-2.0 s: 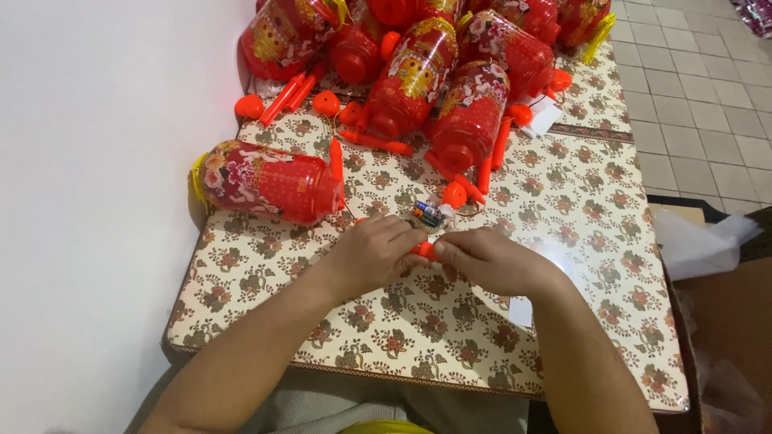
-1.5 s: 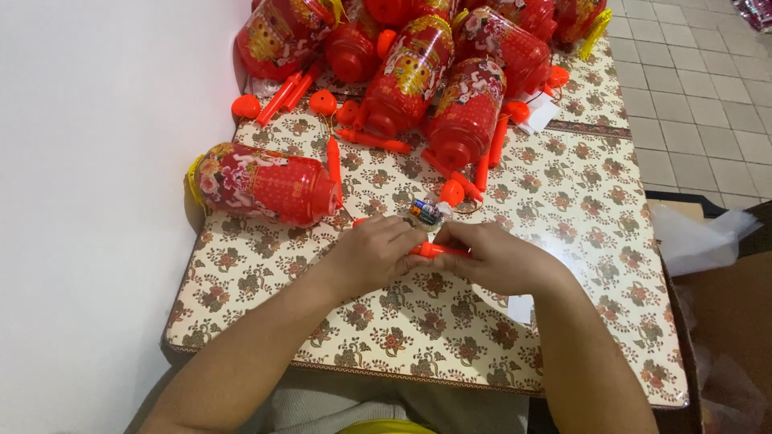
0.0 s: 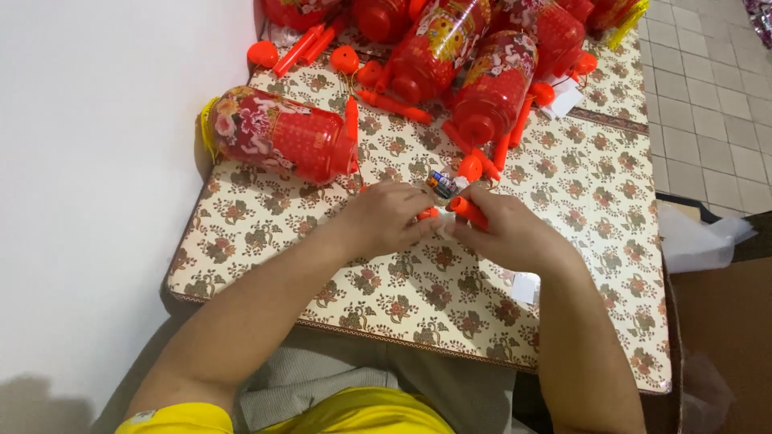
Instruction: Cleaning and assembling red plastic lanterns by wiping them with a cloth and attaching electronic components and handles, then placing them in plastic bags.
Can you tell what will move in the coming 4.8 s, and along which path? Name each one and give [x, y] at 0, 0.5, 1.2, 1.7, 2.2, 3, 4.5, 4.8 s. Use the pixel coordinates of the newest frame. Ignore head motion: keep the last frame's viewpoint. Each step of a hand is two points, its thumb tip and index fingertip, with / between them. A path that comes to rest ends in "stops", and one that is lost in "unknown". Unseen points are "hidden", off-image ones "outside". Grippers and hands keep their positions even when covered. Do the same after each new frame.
red handle tube: [470, 213] [471, 215] [465, 209] [464, 204] [457, 208] [447, 213] [463, 222] [481, 192]
red conical handle cap: [427, 215] [414, 244] [414, 244] [414, 244] [414, 244] [414, 244] [432, 217] [442, 181]
blue and white battery: [443, 181] [443, 181] [443, 181] [443, 181] [414, 162] [424, 192] hidden hidden
left hand: [446, 227]/[432, 213] [424, 193]/[438, 182] [415, 195]/[423, 187] [430, 197]/[436, 184] [398, 192]/[424, 168] [423, 184]/[426, 167] [439, 223]/[445, 215] [449, 203]/[449, 174]
right hand: [457, 231]/[458, 217] [466, 224]/[459, 210] [462, 219]/[455, 205] [452, 214]/[446, 196] [451, 219]/[446, 209] [437, 230]/[439, 222] [450, 235]/[454, 234] [476, 195]/[455, 172]

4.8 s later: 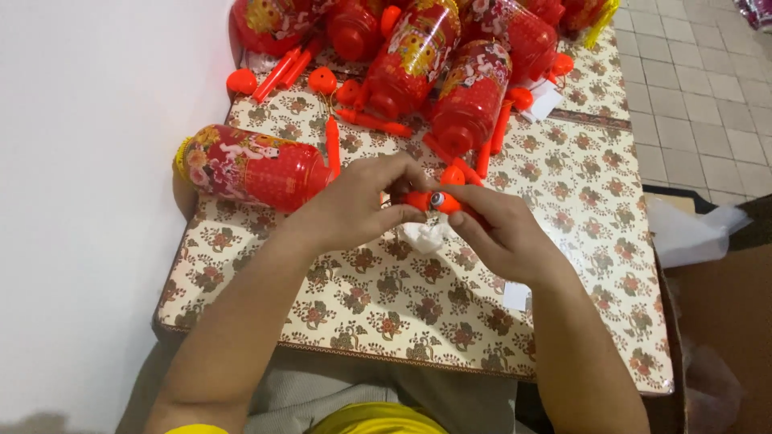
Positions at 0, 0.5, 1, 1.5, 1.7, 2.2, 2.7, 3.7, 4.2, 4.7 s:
red handle tube: [457, 207] [455, 208] [451, 215] [453, 212] [454, 212] [458, 214] [458, 218] [452, 239] stops
red conical handle cap: [416, 200] [407, 195] [413, 203] [412, 200] [410, 195] [413, 209] [413, 208] [409, 234] stops
left hand: [425, 221]/[424, 193] [410, 189]/[421, 185] [426, 201]/[433, 193] [420, 196]/[428, 190] [411, 192]/[419, 185] [430, 220]/[434, 197] [429, 220]/[430, 200] [421, 249]/[417, 239] stops
right hand: [451, 211]/[431, 189] [447, 213]/[432, 193] [439, 218]/[428, 197] [439, 215]/[433, 194] [440, 215]/[434, 194] [441, 216]/[434, 195] [442, 220]/[434, 203] [440, 252]/[437, 236] [438, 249]/[435, 237] [432, 248]/[427, 235]

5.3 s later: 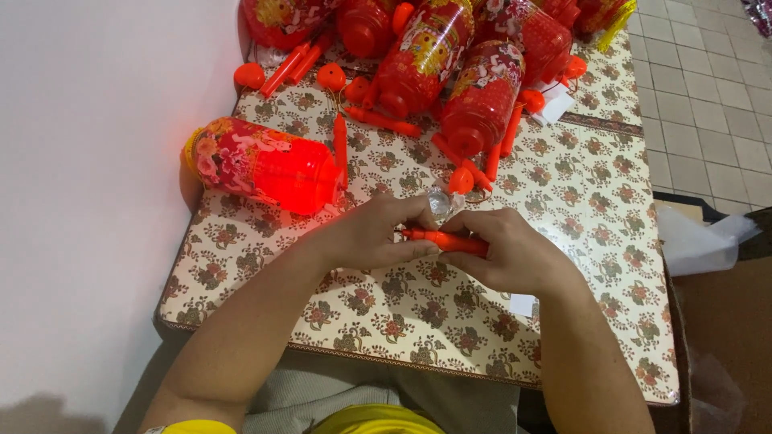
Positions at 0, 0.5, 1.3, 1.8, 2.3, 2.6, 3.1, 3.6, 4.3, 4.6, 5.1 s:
red plastic lantern with yellow tassel: [264, 164] [264, 164] [264, 164] [264, 164] [263, 172] [261, 171] [313, 185] [413, 203] [406, 213] [403, 214] [399, 213]
red handle tube: [461, 242] [461, 244] [462, 243] [463, 245] [471, 240] [474, 237] [485, 199] [483, 212] [473, 232] [476, 229] [478, 227]
red conical handle cap: [417, 235] [418, 235] [418, 234] [419, 238] [427, 232] [430, 227] [467, 173] [501, 154] [489, 187] [494, 176] [495, 171]
left hand: [435, 250]/[430, 239] [435, 250]/[431, 239] [435, 250]/[430, 240] [434, 256]/[431, 239] [314, 240]/[310, 146] [278, 212]/[296, 128] [358, 191]/[288, 125] [343, 184]/[407, 132] [307, 203]/[346, 177] [313, 212]/[350, 186] [319, 215]/[354, 191]
right hand: [446, 255]/[439, 237] [448, 255]/[442, 240] [446, 256]/[441, 238] [449, 257]/[445, 241] [456, 253]/[454, 240] [459, 249]/[459, 236] [473, 214]/[480, 189] [483, 204]/[472, 189] [481, 234]/[454, 210] [492, 228]/[451, 221] [496, 224]/[455, 208]

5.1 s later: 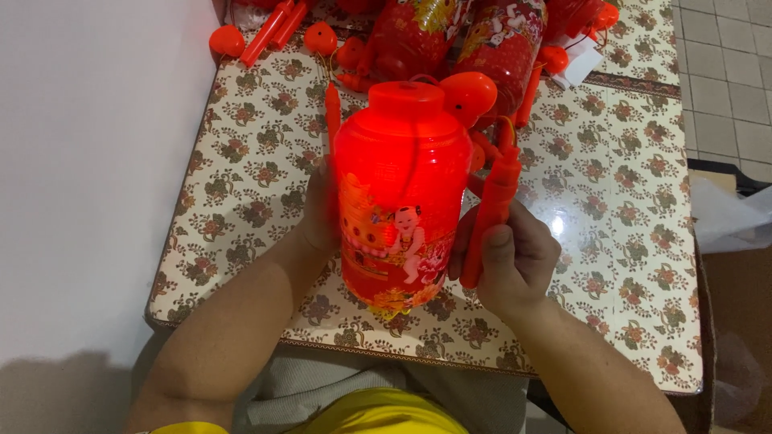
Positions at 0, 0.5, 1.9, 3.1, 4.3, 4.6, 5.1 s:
red plastic lantern with yellow tassel: [399, 199] [411, 202] [286, 227] [252, 215] stops
red handle tube: [486, 231] [490, 222] [481, 234] [471, 227] [465, 227] [456, 213] [542, 156]
red conical handle cap: hidden [513, 159] [504, 266] hidden [435, 290] stops
left hand: [310, 205]/[349, 174] [307, 204]/[346, 174] [334, 280]/[328, 168] [446, 209]/[416, 228] [435, 198]/[449, 209] [416, 167]/[438, 197] [423, 169]/[429, 176]
right hand: [509, 230]/[459, 206] [501, 220]/[483, 189] [479, 233]/[463, 234] [447, 245]/[448, 231] [446, 238]/[436, 211] [444, 220]/[447, 182] [530, 161]/[553, 118]

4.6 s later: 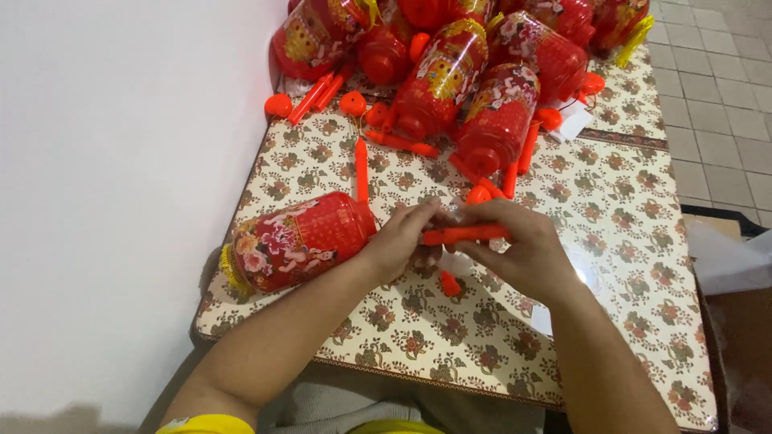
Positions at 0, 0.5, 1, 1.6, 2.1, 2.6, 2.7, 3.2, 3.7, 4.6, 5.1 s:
red handle tube: [466, 234] [531, 190] [487, 241] [471, 238] [484, 248] [500, 257] [496, 264] stops
blue and white battery: hidden hidden [459, 222] [451, 217] [445, 212] [443, 211] [429, 212] stops
left hand: [433, 201]/[452, 228] [439, 203]/[444, 209] [453, 226]/[463, 212] [419, 198]/[439, 184] [447, 218]/[445, 212] [418, 230]/[435, 242] [421, 231]/[437, 242] [486, 280]/[500, 270] [715, 286]/[750, 261] [737, 313]/[733, 307] [714, 338]/[723, 342]
right hand: [457, 244]/[459, 212] [527, 195]/[544, 162] [478, 253]/[483, 232] [467, 246]/[462, 223] [481, 248]/[476, 229] [491, 237]/[502, 228] [500, 235]/[510, 227] outside [760, 234]/[745, 268] outside outside

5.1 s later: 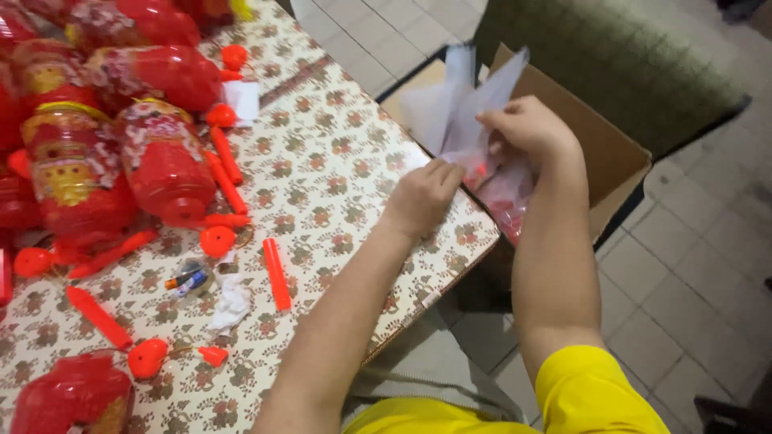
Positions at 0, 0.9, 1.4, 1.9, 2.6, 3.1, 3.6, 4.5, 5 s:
red handle tube: [276, 274] [276, 274] [276, 274] [276, 274] [261, 279] [169, 332] [215, 327] [201, 329] [197, 336]
red conical handle cap: [212, 354] [212, 354] [212, 354] [212, 354] [212, 354] hidden hidden [163, 359] [158, 367]
clear plastic bag: [485, 115] [478, 94] [318, 245] [395, 211] [446, 166] [337, 247] [297, 278] stops
left hand: [458, 174]/[464, 170] [374, 166]/[383, 148] [192, 361]/[195, 349] [169, 394]/[168, 361] [289, 335]/[286, 293] [195, 365]/[191, 328] [214, 348]/[196, 315] [183, 361]/[168, 339] [173, 365]/[162, 346]
right hand: [478, 116]/[487, 136] [527, 91]/[522, 83] [413, 171]/[410, 122] [450, 145]/[437, 119] [529, 94]/[525, 98] [382, 151]/[391, 105] [234, 353]/[197, 318] [210, 326]/[185, 324] [206, 338]/[193, 328]

